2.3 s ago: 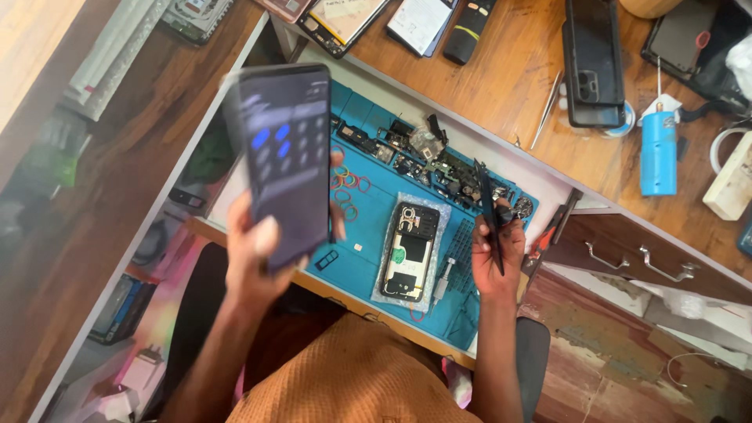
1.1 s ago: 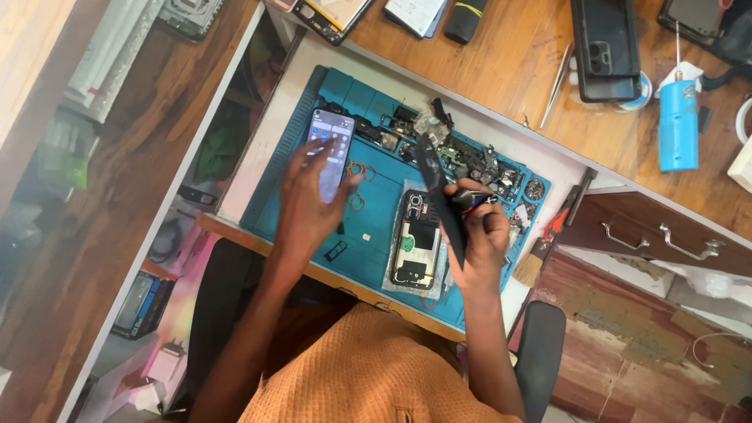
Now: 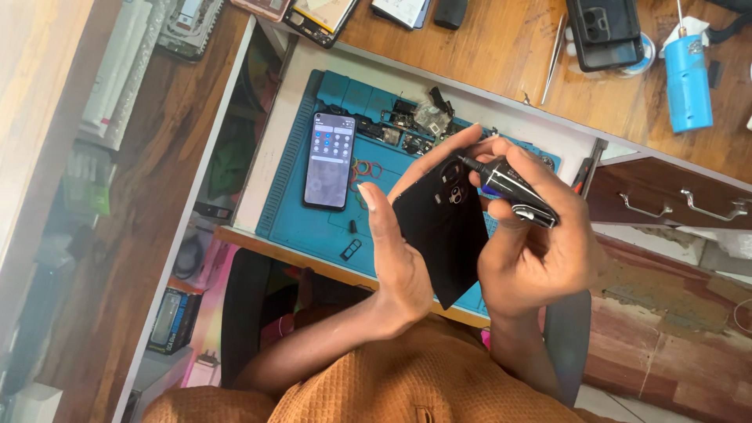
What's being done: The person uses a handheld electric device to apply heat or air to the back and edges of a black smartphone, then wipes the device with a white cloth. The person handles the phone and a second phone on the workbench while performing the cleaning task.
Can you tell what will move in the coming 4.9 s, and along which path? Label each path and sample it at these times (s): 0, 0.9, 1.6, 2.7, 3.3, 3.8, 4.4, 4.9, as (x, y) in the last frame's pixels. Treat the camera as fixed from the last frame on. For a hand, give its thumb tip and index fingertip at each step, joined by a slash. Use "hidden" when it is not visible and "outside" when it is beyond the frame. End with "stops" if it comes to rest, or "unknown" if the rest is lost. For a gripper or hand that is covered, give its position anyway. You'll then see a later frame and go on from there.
black phone back cover: (442, 230) (438, 224) (434, 225) (434, 229) (428, 184) (474, 219) (451, 164) (453, 167)
black glue tube with nozzle: (512, 190) (499, 184) (491, 190) (489, 199) (532, 182) (581, 157) (446, 216) (440, 223)
left hand: (353, 187)/(466, 143) (401, 220)/(370, 180) (358, 198)/(458, 159) (352, 193)/(471, 144) (325, 174)/(399, 107) (457, 180)/(511, 150) (429, 137)/(470, 88) (433, 142)/(470, 91)
right hand: (497, 189)/(523, 150) (507, 164)/(513, 145) (486, 166)/(504, 149) (477, 188)/(503, 161) (553, 197)/(534, 163) (578, 177)/(585, 143) (458, 207)/(446, 183) (463, 217)/(443, 188)

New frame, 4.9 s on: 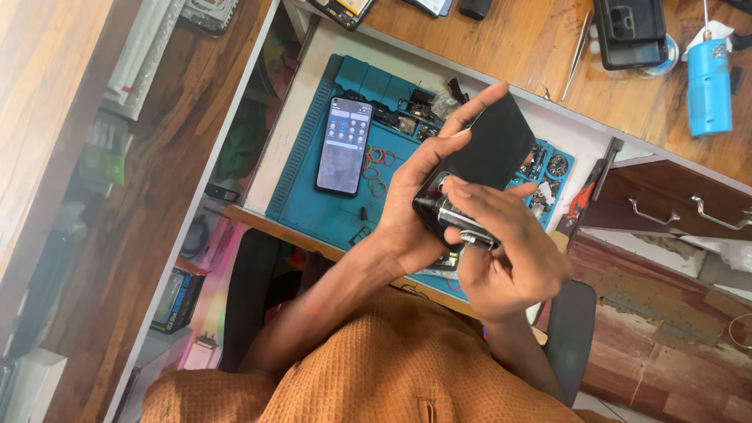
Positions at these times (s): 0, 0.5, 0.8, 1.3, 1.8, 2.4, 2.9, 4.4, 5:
black phone back cover: (477, 165) (476, 166) (475, 166) (472, 166) (469, 171) (467, 175) (465, 175) stops
black glue tube with nozzle: (461, 221) (464, 216) (463, 215) (469, 209) (474, 201) (480, 193) (482, 188) (502, 168) (501, 163)
left hand: (460, 138)/(500, 88) (460, 137)/(502, 90) (455, 141)/(497, 94) (457, 136)/(496, 92) (455, 138)/(492, 95) (447, 129)/(491, 87) (447, 127)/(490, 88) (436, 136)/(487, 103) (435, 133)/(482, 103)
right hand: (484, 216)/(467, 185) (480, 206)/(470, 180) (477, 206)/(471, 178) (479, 196)/(472, 172) (485, 193)/(477, 168) (488, 187)/(481, 162) (492, 184)/(485, 159) (508, 164)/(509, 138) (512, 156)/(507, 130)

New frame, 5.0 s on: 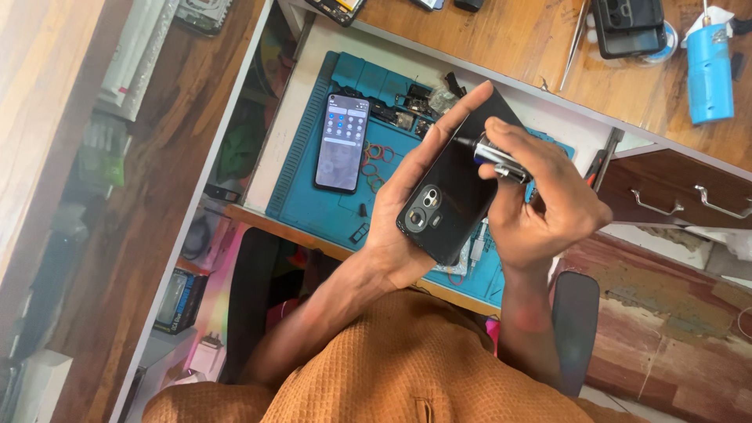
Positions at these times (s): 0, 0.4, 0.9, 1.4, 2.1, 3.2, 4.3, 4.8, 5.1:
black phone back cover: (459, 177) (458, 176) (459, 180) (458, 182) (459, 187) (458, 210) (467, 215) stops
black glue tube with nozzle: (497, 159) (497, 161) (508, 158) (519, 148) (529, 139) (580, 146) (526, 173) (519, 180) (526, 181)
left hand: (430, 130)/(478, 98) (433, 138)/(472, 90) (441, 139)/(479, 95) (443, 146)/(480, 91) (443, 153)/(482, 100) (444, 201)/(457, 110) (429, 171)/(494, 134) (435, 177)/(492, 139) (440, 178)/(499, 141)
right hand: (508, 152)/(502, 125) (515, 159)/(506, 126) (531, 151)/(520, 119) (530, 141)/(527, 111) (543, 138)/(541, 105) (564, 130)/(578, 110) (510, 155)/(532, 137) (524, 162)/(529, 143) (529, 165)/(535, 145)

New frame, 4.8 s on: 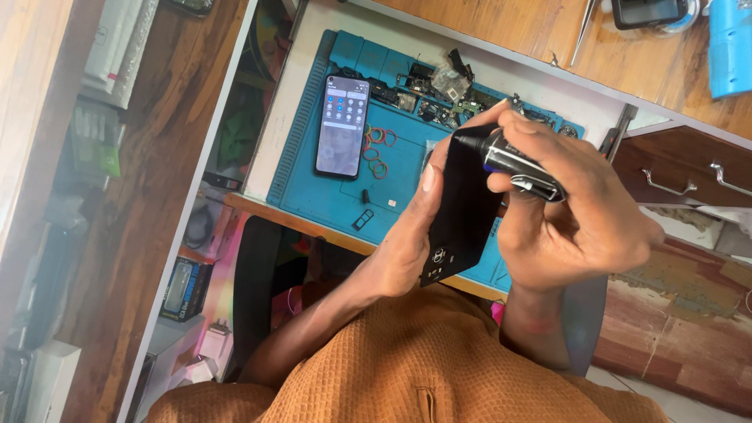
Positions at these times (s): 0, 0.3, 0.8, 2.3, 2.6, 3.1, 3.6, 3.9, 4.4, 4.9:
black phone back cover: (463, 204) (463, 207) (465, 207) (472, 193) (474, 195) (477, 197) (475, 199) stops
black glue tube with nozzle: (517, 166) (524, 166) (528, 172) (533, 178) (547, 171) (553, 160) (544, 169) (549, 163) (556, 151) (551, 157)
left hand: (426, 165)/(489, 123) (431, 166)/(496, 124) (428, 173)/(492, 121) (440, 206)/(478, 114) (443, 205)/(482, 121) (442, 209)/(478, 125) (437, 216)/(470, 110) stops
right hand: (522, 146)/(527, 125) (528, 149)/(533, 126) (526, 150)/(540, 127) (525, 161)/(554, 137) (533, 144)/(561, 125) (537, 147)/(569, 120) (528, 157)/(561, 128) (537, 143)/(563, 120) (548, 141)/(571, 118) (544, 141)/(568, 119)

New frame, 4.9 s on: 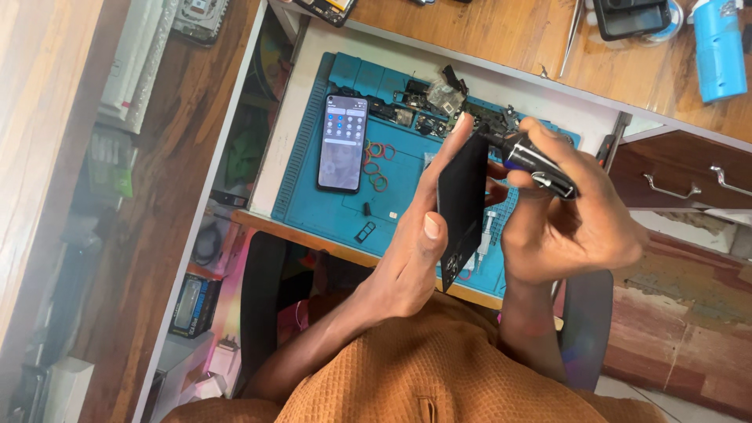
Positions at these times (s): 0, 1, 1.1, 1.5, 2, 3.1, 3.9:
black phone back cover: (463, 211) (505, 212) (512, 213) (489, 219) (451, 182) stops
black glue tube with nozzle: (535, 165) (649, 155) (666, 147) (632, 149) (519, 209) (443, 213) (446, 216)
left hand: (425, 228)/(461, 125) (498, 278)/(408, 127) (465, 302)/(446, 130) (441, 133)/(516, 132) (441, 143)/(480, 108) (438, 144)/(475, 102) (439, 150)/(475, 109)
right hand: (528, 149)/(548, 128) (671, 171)/(648, 138) (689, 168)/(660, 133) (681, 169)/(633, 132) (502, 202)/(518, 167) (450, 208)/(439, 183) (460, 210)/(443, 178)

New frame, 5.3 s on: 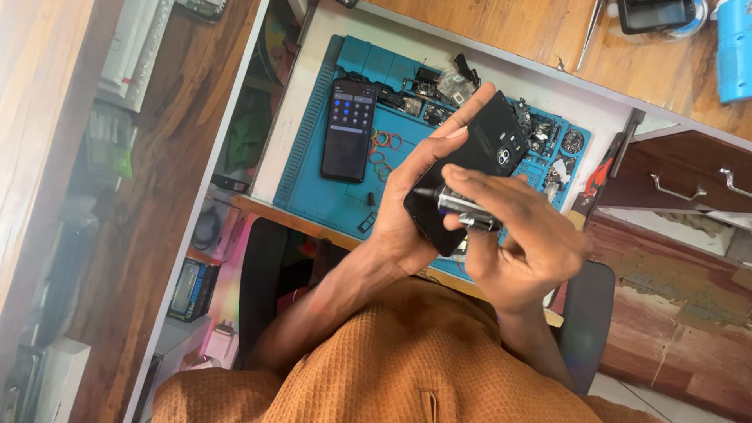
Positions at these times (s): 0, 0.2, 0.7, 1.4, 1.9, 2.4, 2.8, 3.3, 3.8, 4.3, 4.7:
black glue tube with nozzle: (463, 207) (464, 202) (466, 200) (477, 188) (465, 203) (479, 189) (479, 190) (488, 182) (499, 167) (490, 171) (504, 156)
left hand: (456, 128)/(497, 84) (453, 131)/(490, 88) (447, 138)/(481, 92) (448, 127)/(490, 81) (440, 138)/(477, 93) (451, 127)/(486, 86) (447, 133)/(484, 90) (445, 139)/(483, 92) (445, 134)/(484, 89) (438, 119)/(482, 82) (442, 126)/(487, 80)
right hand: (478, 205)/(465, 171) (480, 201)/(465, 167) (478, 189)/(469, 156) (486, 190)/(481, 160) (481, 199)/(471, 165) (491, 189)/(485, 158) (493, 185)/(487, 153) (497, 177)/(498, 145) (499, 166)/(505, 136) (503, 167)/(499, 131) (501, 151)/(509, 121)

